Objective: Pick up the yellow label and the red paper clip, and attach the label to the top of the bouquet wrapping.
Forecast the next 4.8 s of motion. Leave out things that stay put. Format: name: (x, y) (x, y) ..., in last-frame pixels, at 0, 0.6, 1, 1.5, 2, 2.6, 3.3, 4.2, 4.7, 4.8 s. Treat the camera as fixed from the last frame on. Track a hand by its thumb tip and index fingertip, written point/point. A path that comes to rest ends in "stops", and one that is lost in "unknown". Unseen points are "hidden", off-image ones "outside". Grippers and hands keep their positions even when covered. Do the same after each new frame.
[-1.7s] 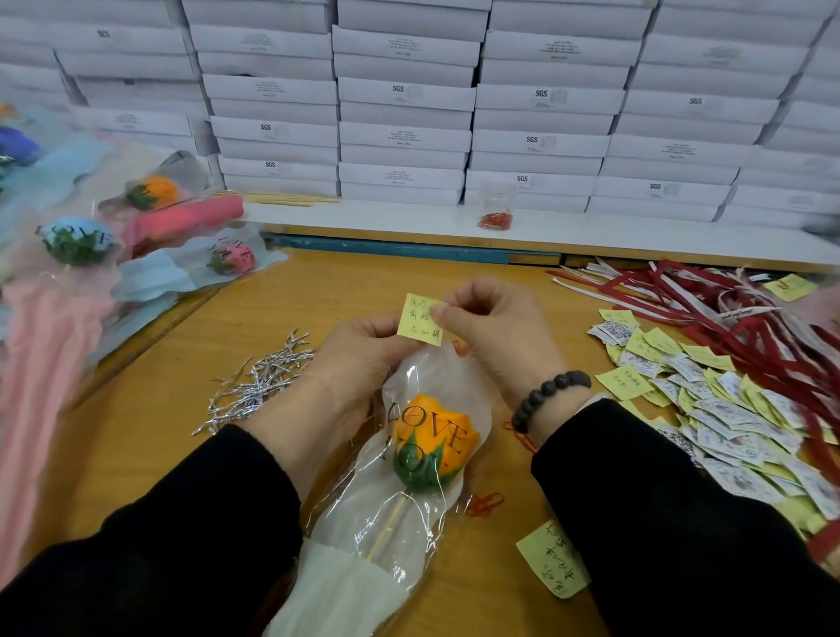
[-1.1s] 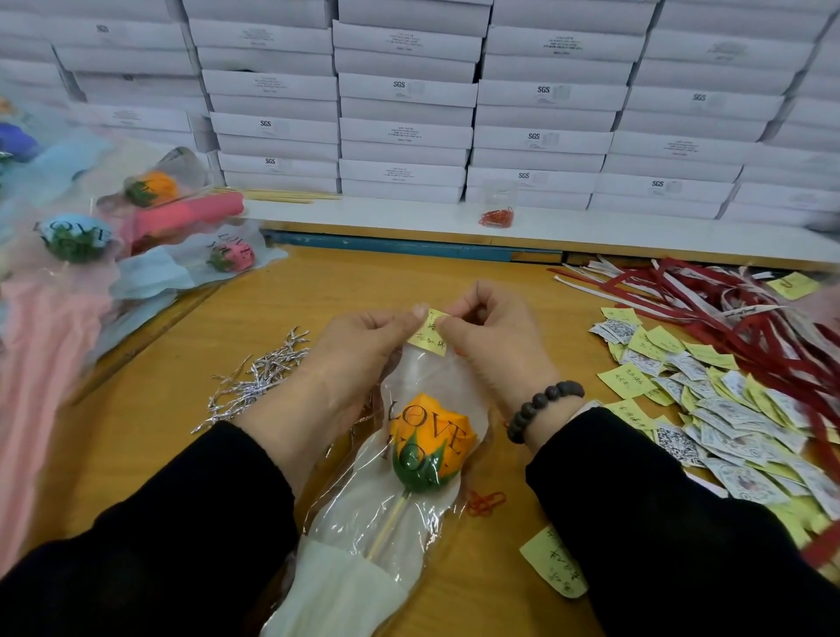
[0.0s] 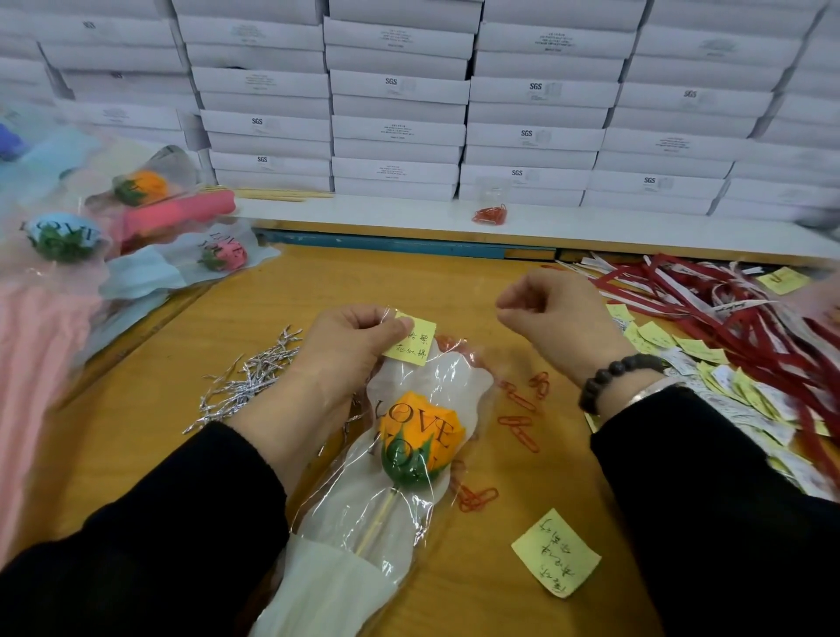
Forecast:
red paper clip: (517, 398) (514, 394) (502, 372) (464, 310) (441, 316) (461, 300) (431, 317) (427, 321) stops
left hand: (414, 322)/(417, 331) (417, 324)/(422, 333) (416, 324)/(421, 332) (420, 326)/(421, 338) (421, 328)/(423, 337) (422, 327)/(424, 338) (427, 329)/(431, 340) (425, 332)/(429, 342) stops
right hand: (492, 305)/(494, 303) (503, 402)/(513, 395) (511, 371)/(498, 367) (464, 302)/(466, 295) (443, 301)/(443, 298) (463, 289)/(448, 289) (432, 300)/(438, 296) (422, 308)/(436, 312) (424, 328)/(423, 313) (425, 329)/(423, 313)

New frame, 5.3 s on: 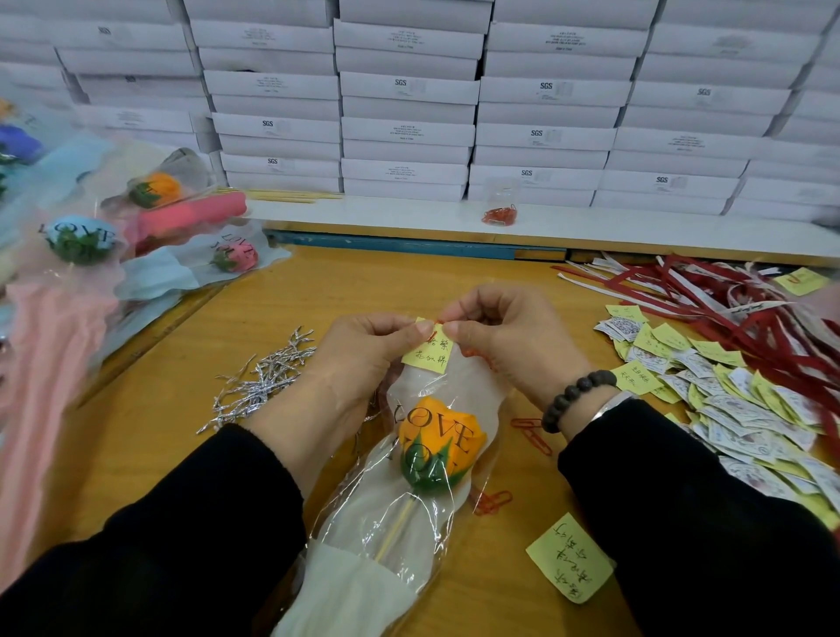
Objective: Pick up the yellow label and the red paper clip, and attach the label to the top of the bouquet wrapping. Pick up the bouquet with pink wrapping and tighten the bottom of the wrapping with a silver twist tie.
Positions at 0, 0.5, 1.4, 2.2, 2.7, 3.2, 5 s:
orange flower bouquet in white wrapping: (379, 554) (383, 555) (401, 425) (435, 345) (459, 320) hidden hidden
yellow handwritten label: (429, 347) (432, 346) (424, 263) (281, 186) (231, 182) hidden hidden
red paper clip: (436, 326) (436, 329) (428, 258) (275, 181) (222, 178) hidden hidden
left hand: (433, 327)/(437, 334) (438, 325)/(444, 336) (425, 353)/(433, 356) (435, 323)/(428, 327) (433, 287)/(435, 308) unknown
right hand: (437, 324)/(437, 321) (443, 323)/(441, 320) (492, 291)/(490, 328) (436, 364)/(453, 384) (511, 339)/(498, 343) unknown

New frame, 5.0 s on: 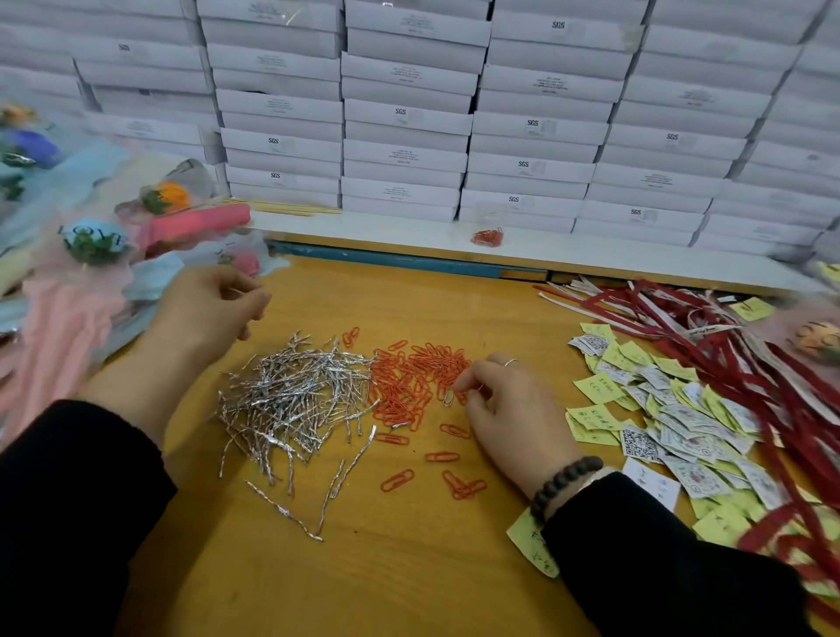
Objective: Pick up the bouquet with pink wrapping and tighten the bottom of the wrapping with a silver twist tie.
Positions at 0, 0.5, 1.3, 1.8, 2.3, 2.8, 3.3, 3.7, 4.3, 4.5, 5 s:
blue flower bouquet in pink wrapping: (46, 368) (160, 351) (329, 325) (436, 383) (470, 408) (445, 393) (436, 393) (448, 395) (443, 398) stops
right hand: (473, 381)/(453, 385) (468, 378)/(449, 385) (437, 367)/(418, 370) (454, 354)/(457, 354) (476, 338)/(469, 350) (438, 379)/(435, 369) (428, 385)/(429, 391) (443, 374)/(449, 368) (437, 385)/(438, 379) stops

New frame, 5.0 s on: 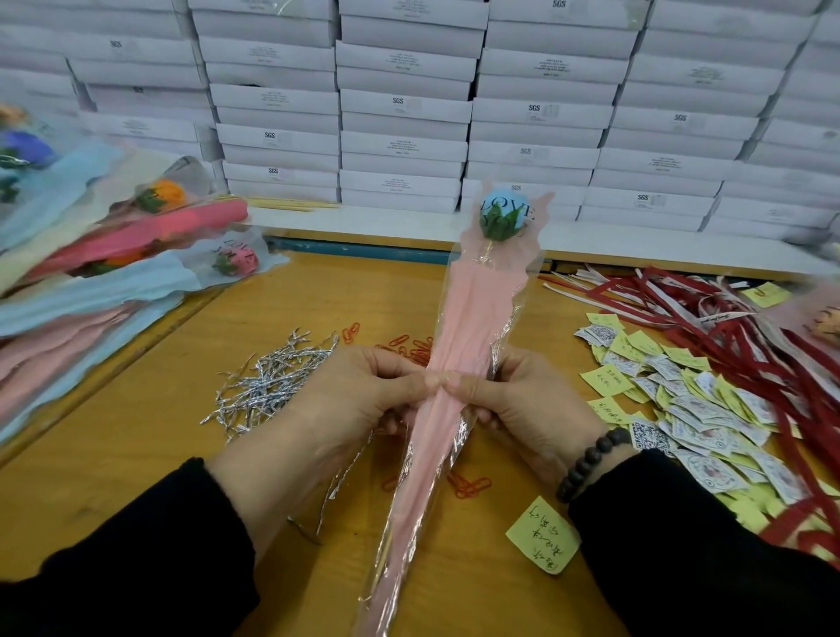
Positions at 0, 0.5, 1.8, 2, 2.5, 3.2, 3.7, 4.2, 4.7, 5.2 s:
blue flower bouquet in pink wrapping: (441, 397) (437, 395) (428, 397) (430, 398) (436, 397) (436, 394) (440, 393) (387, 379) (383, 378) (379, 372)
left hand: (448, 388)/(445, 398) (436, 378)/(432, 392) (431, 380)/(428, 393) (435, 386)/(430, 397) (447, 394)/(451, 404) (443, 374)/(448, 392) (456, 395)/(459, 401) (402, 366)/(402, 373) (401, 360)/(400, 367) (401, 346)/(401, 350)
right hand: (436, 383)/(440, 376) (438, 361)/(437, 373) (435, 385)/(434, 376) (431, 387)/(439, 379) (440, 390)/(426, 381) (437, 388)/(441, 381) (439, 384)/(452, 382) (386, 441)/(368, 426) (375, 443)/(362, 426) (433, 367)/(432, 380)

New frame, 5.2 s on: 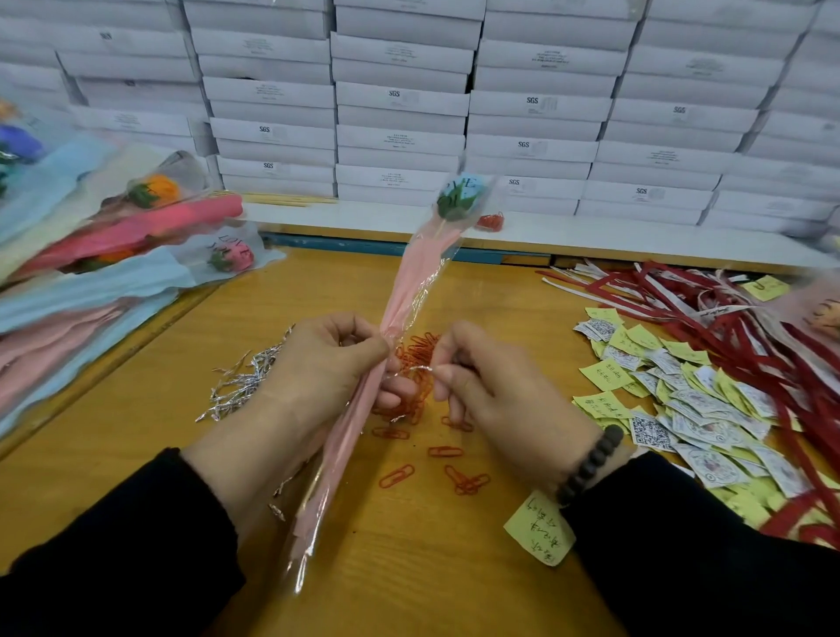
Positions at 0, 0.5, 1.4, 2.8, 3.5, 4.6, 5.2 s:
blue flower bouquet in pink wrapping: (377, 368) (407, 376) (419, 377) (416, 374) (416, 372) (423, 383) (414, 378)
silver twist tie: (417, 369) (417, 347) (415, 347) (430, 357) (429, 358) (439, 371) (427, 365)
left hand: (399, 342)/(399, 346) (422, 358)/(425, 365) (426, 350)/(440, 380) (417, 355)/(414, 341) (428, 345)/(438, 361) (432, 353)/(438, 368) (423, 352)/(430, 367)
right hand: (431, 362)/(431, 376) (425, 365)/(422, 371) (436, 370)/(401, 335) (429, 365)/(427, 362) (427, 359)/(430, 350) (437, 365)/(435, 368) (437, 364)/(430, 367)

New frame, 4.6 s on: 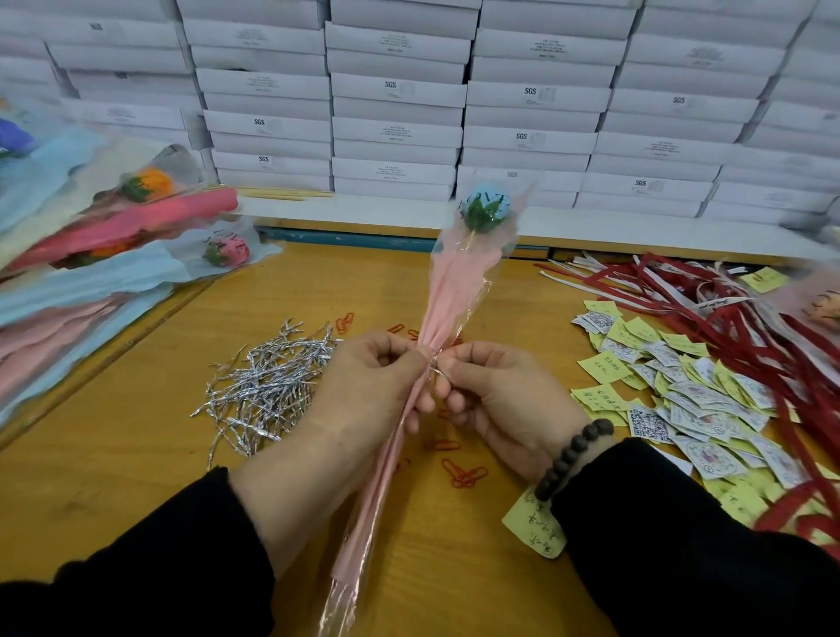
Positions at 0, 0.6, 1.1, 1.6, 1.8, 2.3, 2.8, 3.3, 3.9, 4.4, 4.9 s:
blue flower bouquet in pink wrapping: (420, 376) (411, 371) (428, 372) (413, 369) (418, 371) (425, 362) (421, 366) (437, 384) (449, 392) (452, 392) (429, 392)
silver twist tie: (436, 364) (424, 358) (440, 361) (419, 349) (426, 351) (434, 351) (433, 352) (443, 369) (451, 380) (455, 380) (435, 374)
left hand: (428, 345)/(435, 361) (419, 345)/(426, 360) (439, 343)/(446, 353) (415, 337)/(423, 349) (423, 339)/(435, 350) (446, 335)/(449, 340) (436, 343)/(434, 348) (452, 368)/(450, 378) (465, 392)/(457, 381) (464, 397)/(464, 392) (440, 379)/(440, 387)
right hand: (434, 358)/(432, 361) (434, 357)/(426, 360) (437, 373)/(439, 374) (424, 361)/(418, 351) (429, 351)/(424, 358) (420, 364)/(414, 379) (435, 365)/(428, 358) (450, 331)/(450, 344) (448, 347)/(441, 347) (456, 340)/(453, 341) (598, 319)/(617, 333)

